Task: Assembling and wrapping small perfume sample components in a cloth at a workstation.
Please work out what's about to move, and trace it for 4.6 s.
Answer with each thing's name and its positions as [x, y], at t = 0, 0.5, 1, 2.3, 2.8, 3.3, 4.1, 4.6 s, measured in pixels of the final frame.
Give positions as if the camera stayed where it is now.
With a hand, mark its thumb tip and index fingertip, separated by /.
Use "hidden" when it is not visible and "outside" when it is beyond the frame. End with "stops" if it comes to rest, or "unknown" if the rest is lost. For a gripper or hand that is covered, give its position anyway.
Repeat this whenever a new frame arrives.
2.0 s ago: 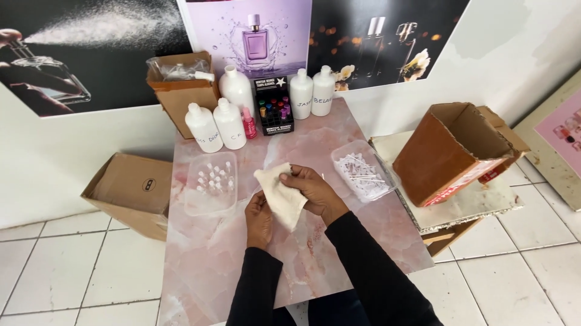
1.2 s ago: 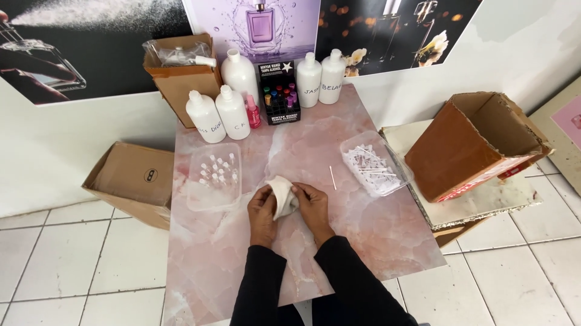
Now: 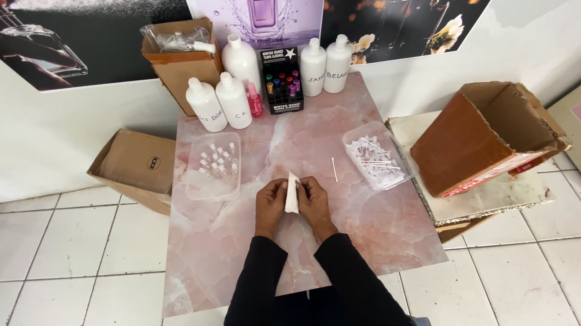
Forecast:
left hand: [286, 180]/[291, 179] [285, 182]/[288, 182] [289, 187]/[286, 182] [286, 186]/[287, 174] [289, 188]/[287, 182] [293, 190]/[295, 177] [297, 198]/[293, 176] [293, 188]/[285, 174]

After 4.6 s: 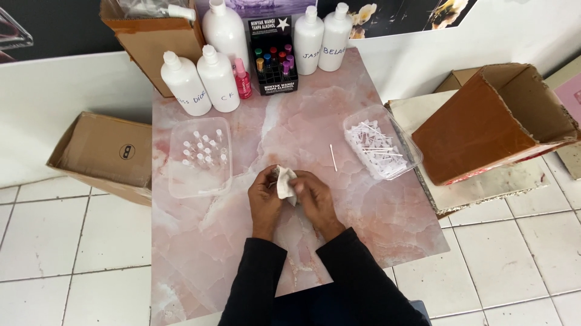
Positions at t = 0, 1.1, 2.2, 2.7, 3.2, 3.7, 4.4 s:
small cream cloth: [286, 184] [295, 206] stops
small clear glass vial: [273, 177] [284, 176] [281, 176] [283, 179] stops
white cotton swab: [333, 158] [333, 158] [298, 174] [294, 178] stops
right hand: [296, 181]/[290, 181] [311, 171]/[308, 170] [310, 172]/[307, 174] [304, 174]/[300, 176] [302, 178]/[296, 177] [298, 182]/[295, 178] [299, 179]/[293, 182]

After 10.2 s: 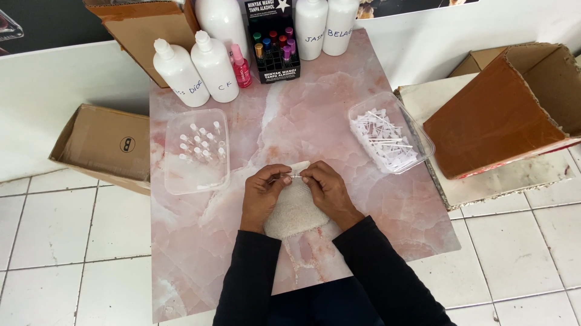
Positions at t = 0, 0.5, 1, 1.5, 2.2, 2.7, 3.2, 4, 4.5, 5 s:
left hand: [290, 177]/[289, 168] [290, 180]/[288, 165] [292, 178]/[291, 169] [289, 178]/[286, 170] [283, 172]/[280, 162] [282, 173]/[278, 164] [287, 176]/[283, 166] [289, 177]/[287, 171] [267, 159]/[279, 154] [292, 176]/[288, 169]
right hand: [304, 175]/[299, 177] [308, 174]/[304, 174] [305, 176]/[300, 176] [309, 173]/[304, 172] [302, 158]/[297, 160] [307, 168]/[304, 169] stops

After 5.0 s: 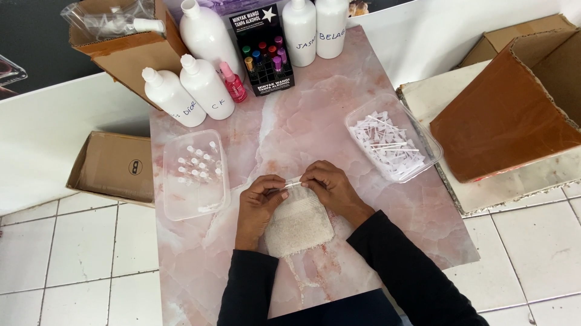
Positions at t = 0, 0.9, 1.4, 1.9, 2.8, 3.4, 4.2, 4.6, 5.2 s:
small clear glass vial: [283, 187] [284, 186] [279, 185] [285, 189] [281, 187] [279, 186] [273, 182] [263, 184] [263, 185]
white cotton swab: [296, 183] [296, 184] [297, 180] [297, 185] [294, 184] [296, 181] [323, 166] [335, 169] [345, 172]
left hand: [289, 193]/[285, 185] [289, 191]/[284, 181] [285, 196]/[278, 191] [289, 190]/[287, 184] [285, 190]/[285, 181] [256, 179]/[270, 168] [277, 186]/[269, 177] [268, 188]/[264, 174] [270, 191]/[260, 176]
right hand: [301, 181]/[300, 184] [301, 181]/[300, 183] [303, 180]/[302, 180] [302, 181]/[300, 183] [302, 183]/[300, 184] [303, 181]/[302, 180] [329, 174]/[330, 168] [338, 177]/[340, 176] [344, 176]/[340, 173]

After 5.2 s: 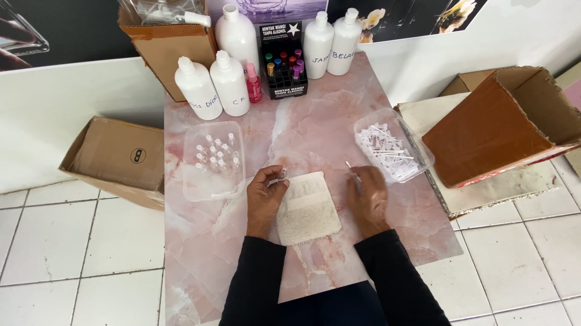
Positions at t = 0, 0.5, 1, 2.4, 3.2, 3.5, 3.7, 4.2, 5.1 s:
small cream cloth: [307, 208] [303, 206] [305, 175] [293, 176] [303, 173] [300, 176] [294, 177] [295, 179] [311, 191]
small clear glass vial: [281, 176] [276, 174] [277, 172] [293, 181] [297, 177] [296, 180] [294, 177] [298, 184] [288, 175]
left hand: [287, 182]/[279, 167] [285, 180]/[278, 167] [286, 179]/[275, 164] [301, 183]/[294, 176] [302, 179]/[300, 169] [300, 182]/[300, 172] [295, 179]/[294, 168] [304, 182]/[301, 175] [291, 175]/[287, 171]
right hand: [353, 174]/[350, 171] [300, 249]/[295, 224] [315, 167]/[310, 171] [298, 185]/[294, 176] [309, 174]/[303, 169] [303, 177]/[301, 177] [298, 184]/[296, 181] [297, 187]/[295, 187] [315, 169]/[322, 153]

